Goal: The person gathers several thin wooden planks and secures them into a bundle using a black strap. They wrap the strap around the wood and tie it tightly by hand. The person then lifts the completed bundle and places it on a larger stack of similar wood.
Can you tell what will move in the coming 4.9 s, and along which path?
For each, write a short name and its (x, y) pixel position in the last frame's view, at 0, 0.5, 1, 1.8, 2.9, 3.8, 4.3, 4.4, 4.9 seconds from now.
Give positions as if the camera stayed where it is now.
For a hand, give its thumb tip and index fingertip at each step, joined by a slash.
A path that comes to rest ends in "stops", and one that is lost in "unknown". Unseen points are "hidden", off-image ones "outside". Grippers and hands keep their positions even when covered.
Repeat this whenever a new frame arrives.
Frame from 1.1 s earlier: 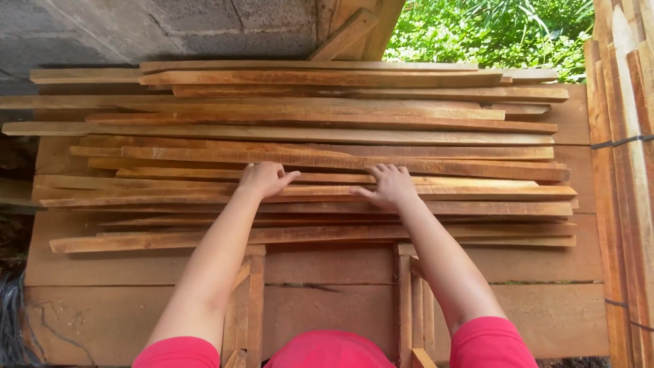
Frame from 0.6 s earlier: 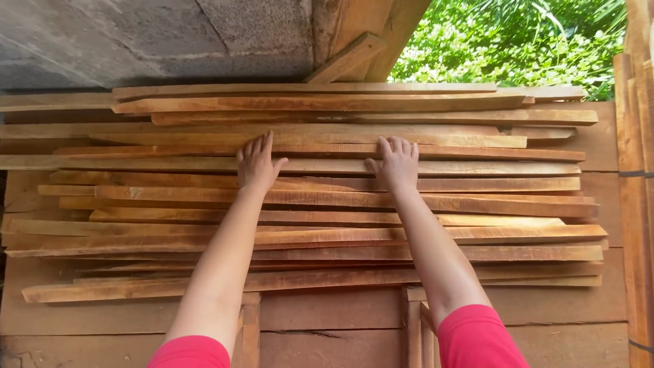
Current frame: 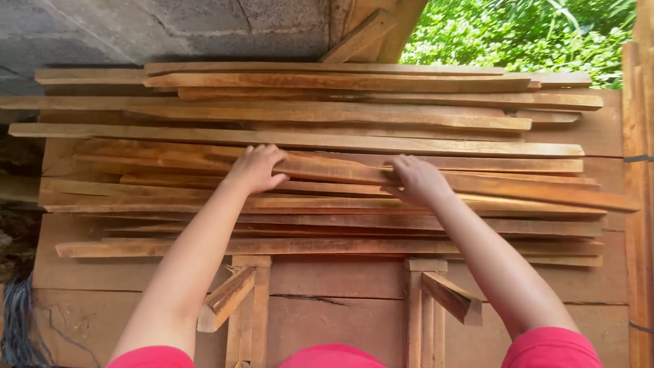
reddish-brown wooden plank: (353, 173) (337, 187) stops
yellowish plank with tapered end: (329, 112) (329, 112) (331, 119) (328, 171) stops
pale tan wooden plank: (325, 67) (325, 67) (325, 67) (325, 67) (319, 71) (333, 127) stops
orange plank with pointed end: (337, 81) (337, 81) (337, 81) (337, 81) (330, 85) (338, 152) stops
golden square-ended plank: (388, 98) (388, 98) (388, 98) (388, 98) (388, 98) (379, 100) (366, 101) (370, 103) (378, 131)
dark brown thin plank: hidden hidden hidden hidden hidden (341, 91) (339, 91) (343, 94) (356, 120)
left hand: (284, 178)/(284, 161) (292, 156)/(285, 149) (304, 133)/(303, 115) (293, 140)/(287, 137) (292, 107)/(289, 82) (301, 110)/(294, 78) (300, 112)/(295, 86) (303, 118)/(299, 90) (305, 138)/(299, 115)
right hand: (386, 189)/(387, 164) (383, 157)/(390, 151) (376, 143)/(381, 125) (381, 146)/(386, 138) (381, 92)/(378, 85) (368, 117)/(382, 86) (386, 118)/(389, 85) (389, 117)/(392, 83) (386, 145)/(389, 115)

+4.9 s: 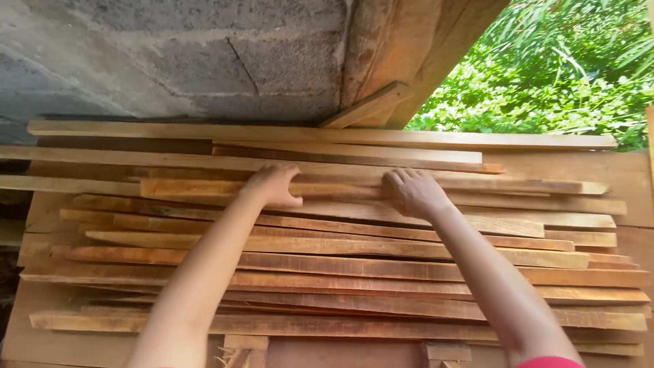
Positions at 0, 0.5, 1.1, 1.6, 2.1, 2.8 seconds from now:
reddish-brown wooden plank: (353, 267) (353, 267) (353, 267) (353, 267) (353, 267) (376, 279)
golden square-ended plank: (380, 192) (384, 220) (364, 222) stops
dark brown thin plank: (356, 181) (350, 204) stops
long pale wooden plank: (322, 135) (322, 135) (322, 135) (307, 133) (334, 182) (335, 189)
left hand: (304, 202)/(297, 177) (303, 219)/(289, 194) (285, 168)/(274, 158) (290, 148)/(282, 134) (316, 195)/(301, 177) (336, 276)/(330, 260)
right hand: (390, 203)/(389, 173) (373, 228)/(379, 196) (379, 167)/(388, 158) (383, 151)/(397, 136) (410, 209)/(422, 177) (398, 281)/(413, 264)

